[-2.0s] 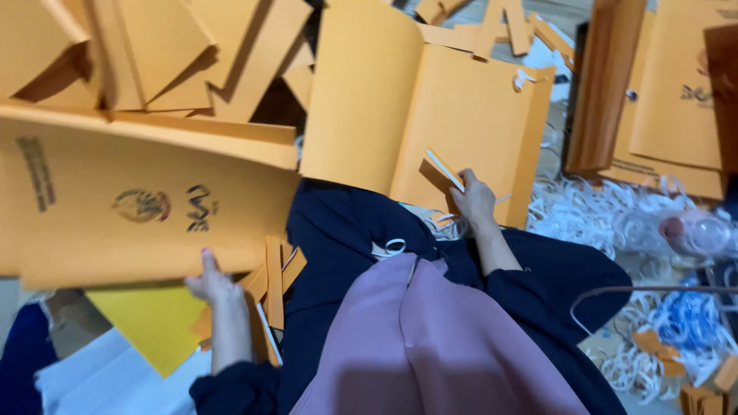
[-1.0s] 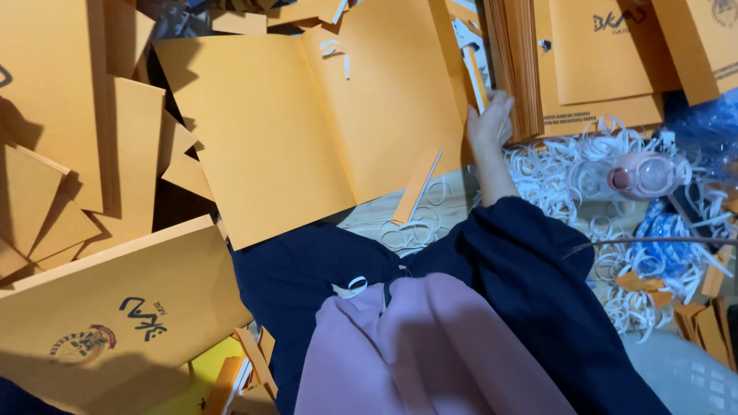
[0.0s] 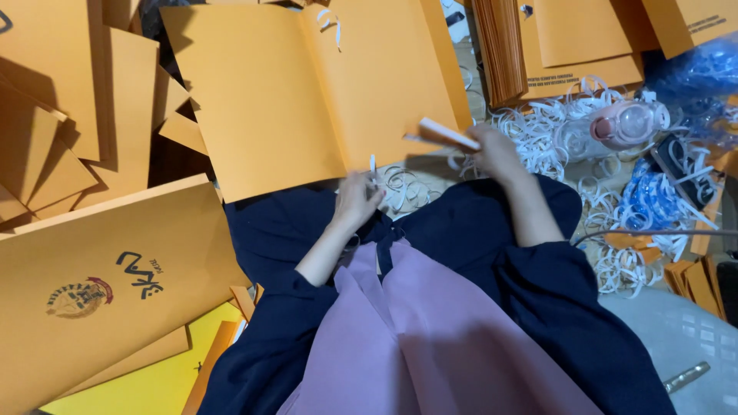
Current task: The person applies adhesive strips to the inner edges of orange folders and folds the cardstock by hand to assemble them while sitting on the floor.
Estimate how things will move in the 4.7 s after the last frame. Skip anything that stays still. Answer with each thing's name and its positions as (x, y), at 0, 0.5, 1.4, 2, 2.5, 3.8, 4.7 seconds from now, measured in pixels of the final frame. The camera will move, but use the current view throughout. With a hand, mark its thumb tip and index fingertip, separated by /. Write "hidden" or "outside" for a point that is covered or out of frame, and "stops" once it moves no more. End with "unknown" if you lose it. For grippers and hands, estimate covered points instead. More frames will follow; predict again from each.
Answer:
orange card strip with white adhesive tape: (450, 135) (553, 91) (392, 141) stops
orange card strip with white adhesive tape: (438, 143) (568, 106) (449, 138) (466, 149) stops
bunch of curled white backing paper scraps: (395, 189) (468, 161) hidden hidden hidden hidden hidden
left hand: (384, 190)/(373, 175) (520, 168)/(517, 167) (354, 145)/(353, 150) (367, 154)/(370, 160) (369, 151)/(372, 156) stops
right hand: (470, 154)/(460, 138) (522, 121)/(529, 122) (450, 140)/(454, 127) (377, 158)/(377, 158) (374, 155)/(375, 152) (376, 156)/(377, 156) (376, 157)/(379, 157)

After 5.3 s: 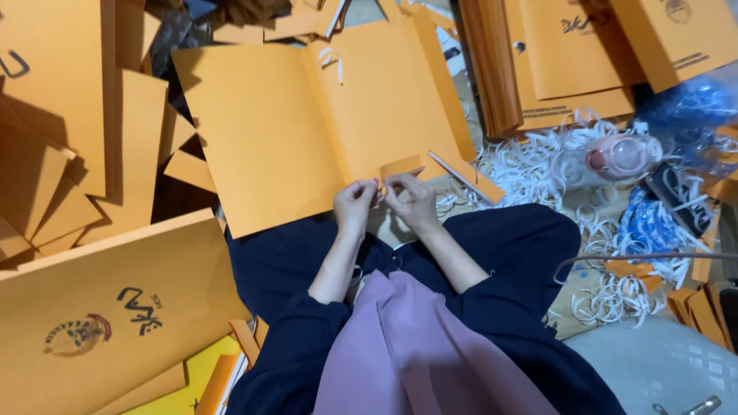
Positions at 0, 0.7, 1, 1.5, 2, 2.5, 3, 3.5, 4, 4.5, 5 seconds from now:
orange card strip with white adhesive tape: (399, 172) (400, 169) (391, 175) (366, 156) (405, 192) stops
orange card strip with white adhesive tape: (467, 178) (467, 178) (467, 178) (450, 163) (442, 123) (398, 127) (401, 126) (402, 128) (393, 126) stops
left hand: (376, 180)/(377, 183) (376, 182)/(377, 183) (360, 183)/(359, 186) (336, 175)/(335, 175) (387, 171)/(389, 145) (388, 163)/(382, 136) (385, 165)/(371, 140) (376, 158)/(365, 136) (371, 155)/(358, 143) (368, 155)/(360, 150) (368, 155)/(360, 150)
right hand: (387, 185)/(386, 184) (389, 187)/(387, 185) (394, 190)/(393, 187) (455, 168)/(468, 156) (452, 122)/(455, 129) (410, 140)/(406, 131) (443, 134)/(435, 113) (448, 132)/(452, 114) (464, 172)/(474, 177) (483, 166)/(494, 169) (478, 166)/(488, 169)

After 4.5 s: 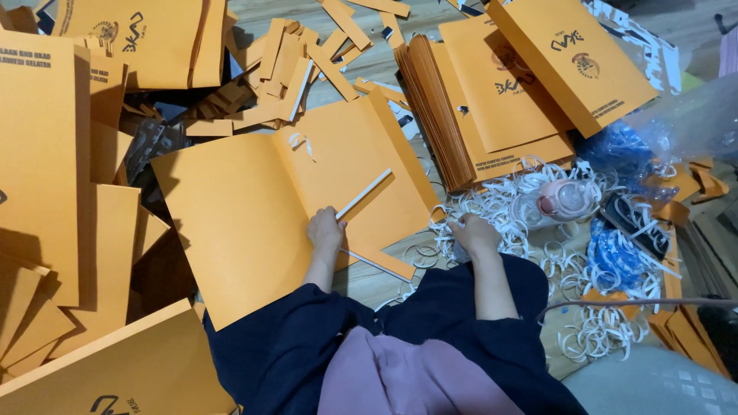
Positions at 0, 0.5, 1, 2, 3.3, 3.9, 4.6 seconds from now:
orange card strip with white adhesive tape: (362, 196) (362, 196) (362, 197) (362, 195) (362, 194) (386, 214) (376, 212)
left hand: (344, 223)/(336, 218) (344, 223)/(335, 219) (343, 223)/(335, 220) (344, 224)/(335, 219) (342, 219)/(334, 219) (361, 232)/(361, 227) (355, 234)/(357, 222)
right hand: (450, 224)/(461, 224) (446, 224)/(456, 223) (443, 225)/(453, 224) (459, 204)/(460, 195) (424, 221)/(423, 212) (383, 242)/(362, 222) (393, 224)/(389, 210)

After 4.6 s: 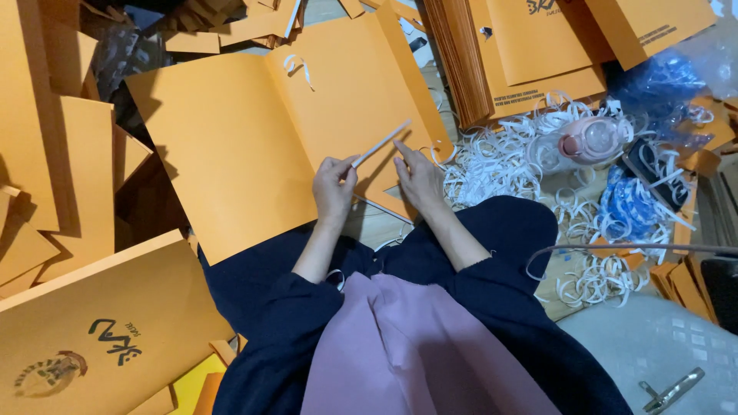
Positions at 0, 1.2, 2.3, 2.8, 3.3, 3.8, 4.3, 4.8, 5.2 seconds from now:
orange card strip with white adhesive tape: (385, 204) (385, 204) (385, 204) (385, 204) (385, 204) (385, 204) (362, 195) (403, 155) (407, 150)
orange card strip with white adhesive tape: (379, 146) (384, 168) (356, 144) (362, 132) (364, 140) (376, 150) (282, 119) (323, 134) (322, 133)
left hand: (355, 172)/(358, 159) (353, 186)/(347, 183) (335, 167)/(328, 175) (340, 176)/(339, 178) (342, 183)/(339, 184) (340, 184)/(343, 181) (293, 181)/(292, 176) (324, 177)/(314, 170) (389, 182)/(392, 147)
right hand: (397, 163)/(393, 148) (408, 164)/(414, 157) (350, 192)/(341, 174) (360, 184)/(342, 173) (390, 150)/(367, 135) (422, 128)/(411, 101) (377, 210)/(386, 190) (403, 164)/(409, 164) (401, 158)/(403, 156)

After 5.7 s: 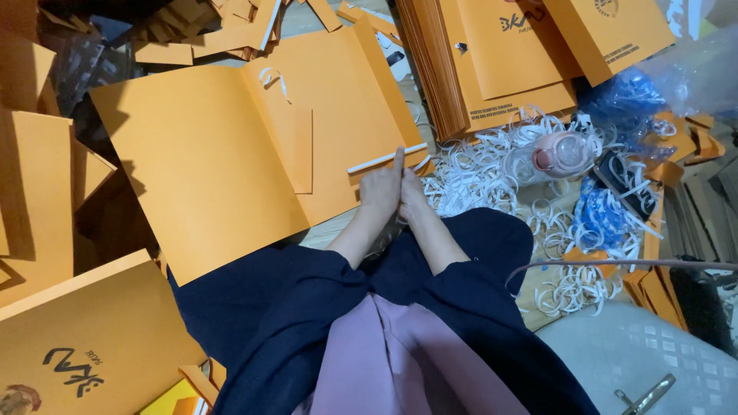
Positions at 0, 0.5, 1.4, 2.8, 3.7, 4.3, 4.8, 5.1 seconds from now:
orange card strip with white adhesive tape: (387, 164) (402, 155) (460, 158) stops
orange card strip with white adhesive tape: (301, 150) (303, 151) (346, 190) (362, 187) (345, 212) (348, 206) stops
left hand: (390, 177)/(400, 151) (311, 201)/(303, 177) (321, 199)/(318, 193) (324, 202)/(326, 204) (325, 216)/(327, 216) stops
right hand: (389, 171)/(392, 167) (400, 163)/(405, 163) (367, 191)/(365, 175) (382, 174)/(391, 174) (324, 238)/(325, 238) (327, 229)/(326, 229) stops

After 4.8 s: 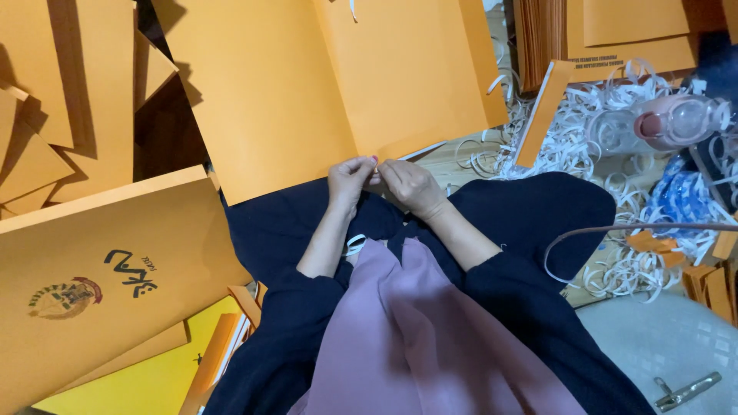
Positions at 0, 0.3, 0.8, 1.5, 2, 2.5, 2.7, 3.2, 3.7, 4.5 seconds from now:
right hand: (381, 169)/(382, 168) (384, 169)/(383, 170) (384, 172)/(382, 170) (384, 171)/(381, 169) (381, 172)/(381, 171) (383, 171)/(383, 173) (381, 173)/(381, 174) (404, 157)/(403, 155) (382, 176)/(385, 173) (380, 177)/(383, 173)

